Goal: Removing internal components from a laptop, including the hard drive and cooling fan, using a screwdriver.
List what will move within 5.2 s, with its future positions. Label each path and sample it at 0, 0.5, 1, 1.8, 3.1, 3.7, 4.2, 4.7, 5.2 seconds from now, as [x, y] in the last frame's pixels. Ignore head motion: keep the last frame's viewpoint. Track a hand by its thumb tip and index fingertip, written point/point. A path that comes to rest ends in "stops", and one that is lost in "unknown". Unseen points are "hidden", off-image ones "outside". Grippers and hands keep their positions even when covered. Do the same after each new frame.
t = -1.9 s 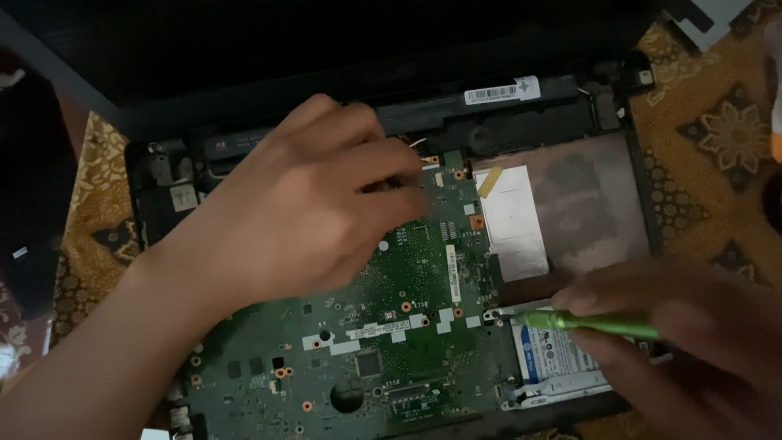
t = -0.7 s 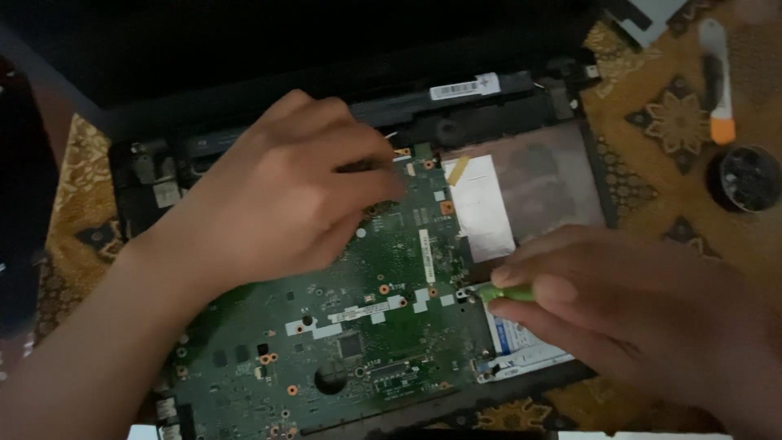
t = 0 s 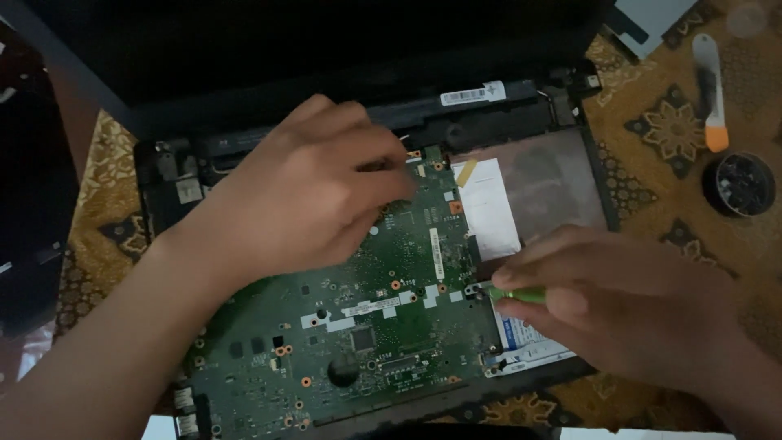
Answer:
green screwdriver: [523, 295] [521, 312] [505, 292] [516, 304] [525, 291] [506, 284] [509, 268] [500, 281] [492, 291]
left hand: [383, 181]/[404, 195] [377, 184]/[404, 198] [374, 187]/[406, 195] [373, 187]/[403, 197] [374, 183]/[401, 197] [371, 183]/[406, 201] [372, 190]/[410, 201] stops
right hand: [541, 307]/[505, 279] [539, 325]/[495, 297] [494, 302]/[480, 282] [533, 299]/[489, 283] [544, 278]/[501, 272] [505, 308]/[498, 260] [512, 292]/[491, 271] [479, 302]/[568, 322] [525, 313]/[551, 322]

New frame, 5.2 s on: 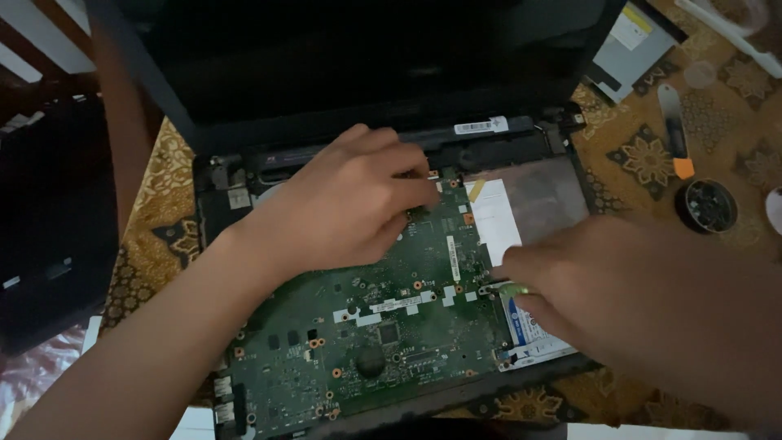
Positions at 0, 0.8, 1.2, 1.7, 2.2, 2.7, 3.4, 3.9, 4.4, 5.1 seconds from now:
green screwdriver: [508, 288] hidden hidden hidden hidden hidden [669, 200] [679, 208] [701, 200] outside
left hand: [404, 200]/[429, 204] [398, 202]/[429, 203] [398, 196]/[428, 205] [399, 195]/[429, 207] [408, 199]/[437, 205] [406, 199]/[438, 205] [412, 203]/[441, 203] [593, 250]/[552, 222] [574, 226]/[563, 235] [545, 224]/[564, 203]
right hand: [538, 306]/[562, 312] [564, 299]/[560, 328] [560, 312]/[540, 325] [550, 321]/[512, 311] [512, 318]/[514, 290] [545, 302]/[496, 299] [622, 221]/[613, 173] [625, 230]/[625, 190] [630, 221]/[624, 190] outside

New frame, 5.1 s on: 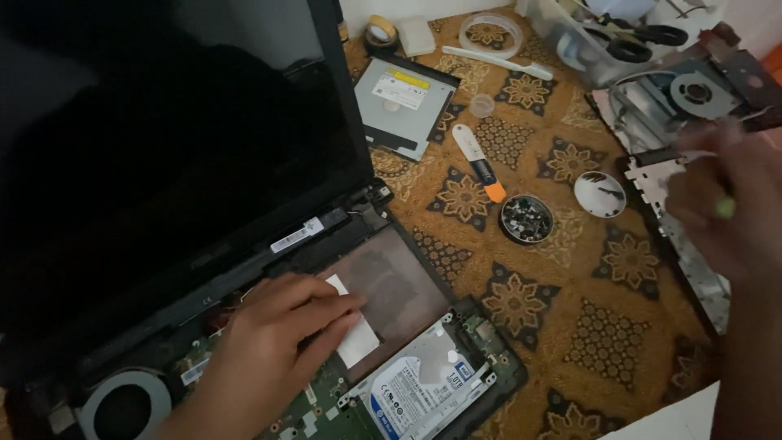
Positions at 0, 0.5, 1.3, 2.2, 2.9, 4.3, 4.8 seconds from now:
green screwdriver: [726, 207] [622, 314] [589, 303] stops
small clear plastic cup: [481, 106] [481, 106] [482, 106] [385, 313] [369, 316] stops
round tin of screws: [527, 219] [527, 219] [527, 219] [527, 219] [527, 219] [524, 220] [502, 103]
left hand: [352, 323]/[365, 293] [347, 325]/[364, 296] [342, 324]/[357, 299] [360, 327]/[366, 313] [265, 333]/[288, 306] [256, 332]/[272, 306] [256, 332]/[272, 306]
right hand: [729, 130]/[672, 149] [566, 256]/[582, 250] [474, 123]/[487, 93] [394, 342]/[367, 277] [528, 243]/[534, 233] [539, 252]/[493, 201] [489, 125]/[485, 94]

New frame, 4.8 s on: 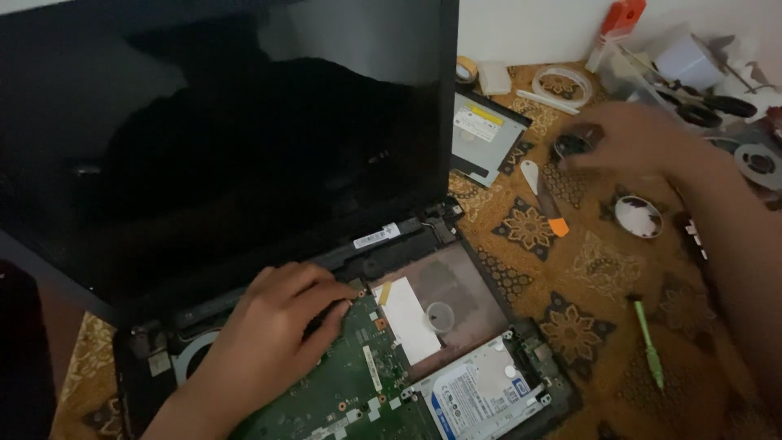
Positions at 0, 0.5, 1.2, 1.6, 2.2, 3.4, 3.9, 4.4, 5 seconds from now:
green screwdriver: [649, 345] [649, 345] [649, 345] [649, 345] [649, 345] [649, 345] [649, 345] [633, 307] [457, 431]
round tin of screws: [574, 145] [556, 80] [556, 82] [559, 86] [565, 83] [559, 87] [565, 91] [565, 91] hidden
left hand: [344, 312]/[359, 292] [345, 311]/[356, 296] [344, 308]/[358, 293] [345, 307]/[359, 291] [339, 312]/[357, 294] [340, 313]/[357, 292] [341, 313]/[355, 296] [349, 320]/[362, 304] [360, 344]/[370, 328]
right hand: [562, 164]/[559, 136] [551, 96]/[571, 65] [546, 91]/[553, 80] [550, 93]/[572, 90] [549, 92]/[580, 70] [555, 100]/[562, 71] [570, 76]/[588, 63] [629, 312]/[648, 289] [458, 438]/[446, 416]

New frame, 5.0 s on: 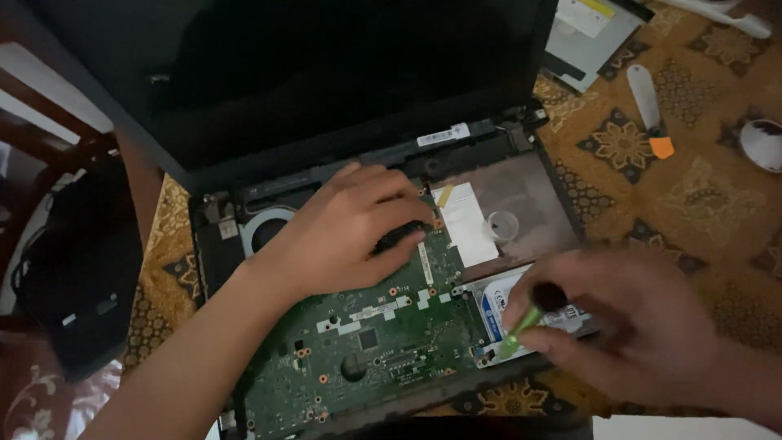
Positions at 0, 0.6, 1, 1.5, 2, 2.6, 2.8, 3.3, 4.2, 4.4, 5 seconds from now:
green screwdriver: [525, 324] [525, 354] [526, 357] [526, 375] [524, 380] [511, 380] [505, 380] [504, 372] [502, 357] [510, 367] [507, 356]
right hand: [520, 335]/[508, 314] [547, 374]/[543, 329] [545, 382]/[560, 329] [568, 365]/[513, 342] [555, 363]/[510, 336] [537, 408]/[482, 369] [544, 432]/[495, 378] outside/[498, 410] [537, 366]/[507, 341] [538, 359]/[497, 343] [530, 364]/[510, 335]

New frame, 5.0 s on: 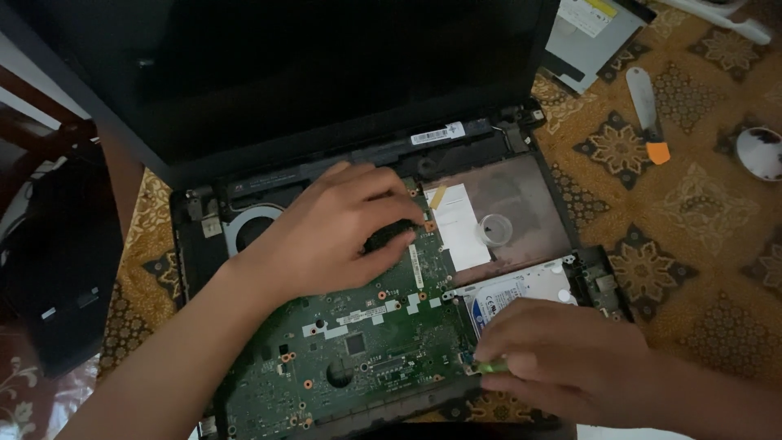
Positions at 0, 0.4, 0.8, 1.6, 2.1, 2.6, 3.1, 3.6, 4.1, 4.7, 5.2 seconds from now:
green screwdriver: [494, 367] [497, 357] [535, 308] [600, 172] [638, 163] [549, 200] [559, 211] [552, 218] [548, 228] [492, 268] [490, 271]
hard drive in metal caddy: [517, 297] [517, 297] [517, 297] [517, 297] [517, 297] [517, 297] [517, 297] [524, 309] [522, 308] [516, 321] [509, 322]
left hand: [412, 239]/[424, 224] [411, 239]/[423, 221] [412, 239]/[424, 222] [514, 252]/[509, 222] [508, 243]/[507, 233] [468, 292]/[478, 270] [463, 303]/[470, 276] [462, 299]/[463, 287] [456, 308]/[457, 290] [451, 308]/[446, 284] [448, 307]/[443, 286]
right hand: [516, 373]/[497, 344] [511, 376]/[517, 316] [527, 324]/[532, 291] [579, 188]/[659, 110] [627, 177]/[639, 151] [555, 285]/[549, 253] [574, 270]/[553, 256] [577, 273]/[564, 266] [553, 313]/[527, 292] [501, 389]/[472, 333] [502, 399]/[473, 334]

